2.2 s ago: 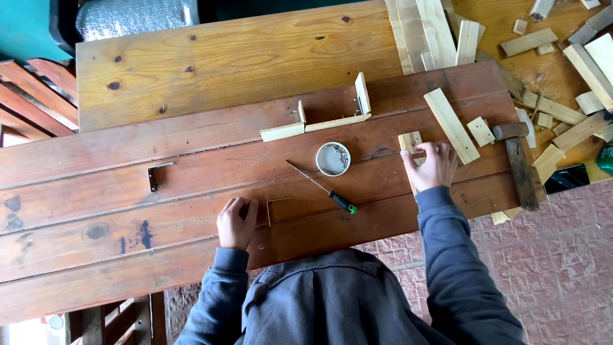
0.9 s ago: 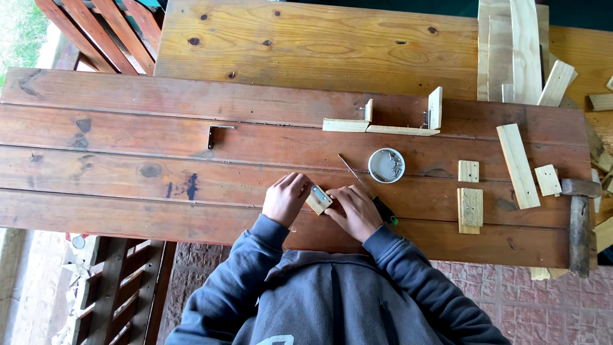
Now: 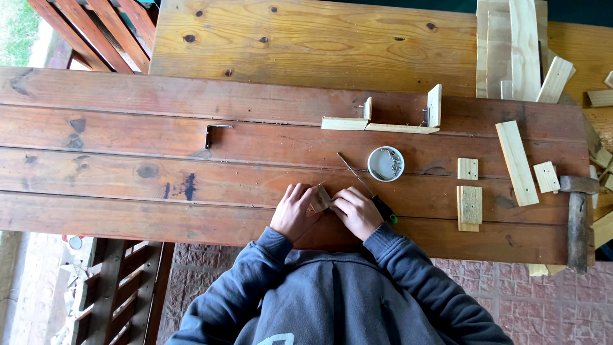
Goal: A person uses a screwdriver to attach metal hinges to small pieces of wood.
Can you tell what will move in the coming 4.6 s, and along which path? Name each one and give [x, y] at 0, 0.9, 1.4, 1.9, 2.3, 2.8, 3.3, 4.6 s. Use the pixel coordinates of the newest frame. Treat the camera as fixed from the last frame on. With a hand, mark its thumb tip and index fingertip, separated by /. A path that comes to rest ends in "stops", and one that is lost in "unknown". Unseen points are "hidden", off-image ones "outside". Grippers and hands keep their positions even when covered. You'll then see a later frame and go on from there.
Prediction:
small wooden block: [320, 199] [324, 194] [326, 190] [328, 190] stops
metal L-shaped bracket: [324, 196] [332, 190] stops
small metal screw: hidden hidden hidden hidden hidden [354, 171] [332, 177] [332, 177]
left hand: [323, 215]/[316, 190] [327, 205]/[329, 186] [332, 199]/[330, 184] [333, 199]/[329, 185] [334, 199]/[329, 185] [332, 199]/[328, 182] [333, 199]/[329, 182] [331, 187]/[326, 184]
right hand: [331, 206]/[332, 207] [337, 201]/[337, 198] [341, 200]/[340, 197] [392, 159]/[393, 157] [382, 161]/[382, 159] [362, 165]/[364, 163] [334, 181]/[344, 177] [333, 202]/[337, 186]

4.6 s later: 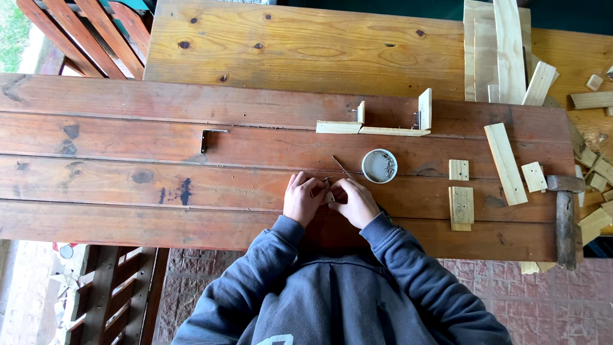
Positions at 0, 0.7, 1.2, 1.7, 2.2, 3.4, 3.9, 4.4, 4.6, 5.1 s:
screwdriver with black and green handle: [343, 169] [365, 196] [404, 177] [356, 178] [348, 181] [336, 181] stops
left hand: [326, 190]/[321, 187] [326, 190]/[322, 187] [325, 190]/[322, 187] [325, 191]/[322, 187] [325, 191]/[322, 187] [324, 191]/[322, 185] [327, 195]/[323, 185] [331, 194]/[322, 186] [335, 203]/[322, 186] [323, 208]/[320, 195]
right hand: [328, 205]/[332, 189] [364, 207]/[369, 188] [397, 180]/[420, 159] [359, 181]/[370, 160] [348, 183]/[358, 162] [338, 187]/[332, 172] [340, 180]/[339, 164] stops

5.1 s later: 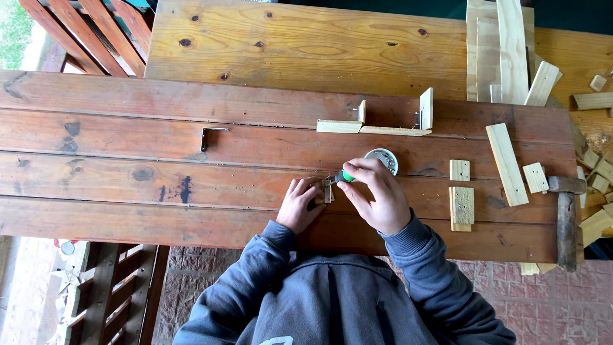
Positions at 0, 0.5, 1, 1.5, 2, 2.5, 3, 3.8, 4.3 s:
left hand: [324, 207]/[321, 194] [325, 204]/[328, 198] [330, 195]/[324, 192] [328, 192]/[325, 182] stops
right hand: [341, 181]/[342, 165] [341, 181]/[343, 167] [342, 181]/[344, 166] [343, 182]/[343, 166] [343, 180]/[347, 165] [344, 177]/[356, 163] [345, 176]/[352, 165] [340, 181]/[344, 169] [339, 176]/[349, 165]

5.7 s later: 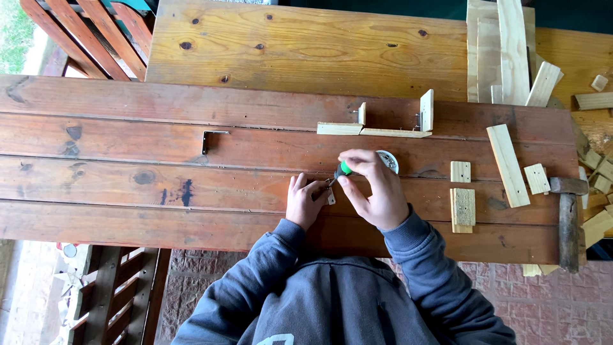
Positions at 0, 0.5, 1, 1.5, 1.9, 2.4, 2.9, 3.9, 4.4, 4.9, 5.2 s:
screwdriver with black and green handle: [340, 172] [339, 177] [340, 176] [340, 166] [338, 169] [341, 168] [342, 167] [347, 173] [374, 176] [372, 191] [367, 194]
left hand: [330, 191]/[327, 184] [332, 195]/[327, 184] [332, 195]/[327, 185] [332, 195]/[326, 185] [331, 195]/[326, 186] [331, 195]/[326, 186] [331, 194]/[327, 185] [330, 211]/[328, 185] [322, 208]/[322, 181] [326, 202]/[322, 195] [325, 201]/[326, 193]
right hand: [340, 176]/[344, 164] [342, 181]/[340, 169] [336, 177]/[346, 170] [344, 169]/[344, 155] [337, 173]/[339, 161] [337, 170]/[344, 159] [338, 170]/[348, 160] [343, 174]/[355, 165] [386, 181]/[398, 166] [378, 208]/[387, 202] [371, 213]/[371, 199]

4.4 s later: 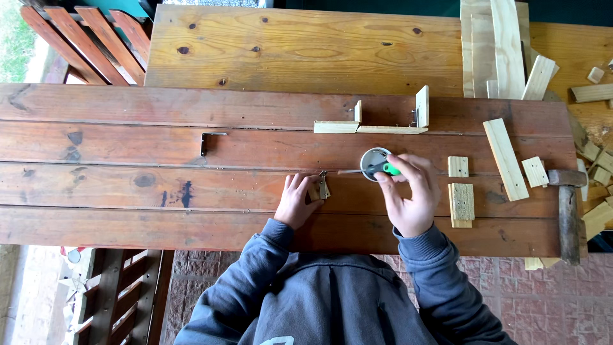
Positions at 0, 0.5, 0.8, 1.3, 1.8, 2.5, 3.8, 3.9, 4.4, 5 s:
screwdriver with black and green handle: [369, 171] [369, 188] [365, 190] [365, 190] [365, 190] [365, 190] [365, 190] [364, 189] [399, 173] [352, 187]
left hand: [321, 206]/[320, 179] [324, 200]/[320, 192] [323, 198]/[324, 191] [323, 200]/[324, 190] [321, 196]/[323, 191] [319, 195]/[321, 191] [327, 197]/[325, 191] stops
right hand: [380, 175]/[391, 159] [376, 204]/[384, 198] [369, 209]/[369, 195] [383, 168]/[387, 165] [372, 169]/[374, 167] [335, 188]/[333, 189] [348, 187]/[353, 181] [358, 197]/[368, 180] [403, 176]/[413, 151] [360, 192]/[369, 169]

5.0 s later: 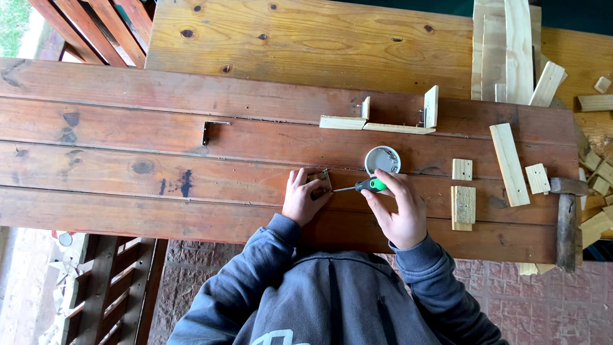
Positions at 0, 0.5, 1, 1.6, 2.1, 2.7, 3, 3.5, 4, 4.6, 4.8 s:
screwdriver with black and green handle: [358, 187] [355, 186] [344, 190] [343, 189] [346, 186] [347, 189] [346, 192] [347, 187] [347, 188] [349, 189] [346, 196]
right hand: [367, 192]/[378, 170] [361, 190]/[373, 168] [348, 193]/[344, 178] [344, 193]/[350, 183] [350, 189]/[354, 183] [352, 195]/[357, 186] [351, 196]/[359, 192] [354, 192]/[358, 185] [352, 193]/[355, 186] [358, 194]/[361, 187] [351, 202]/[359, 193]

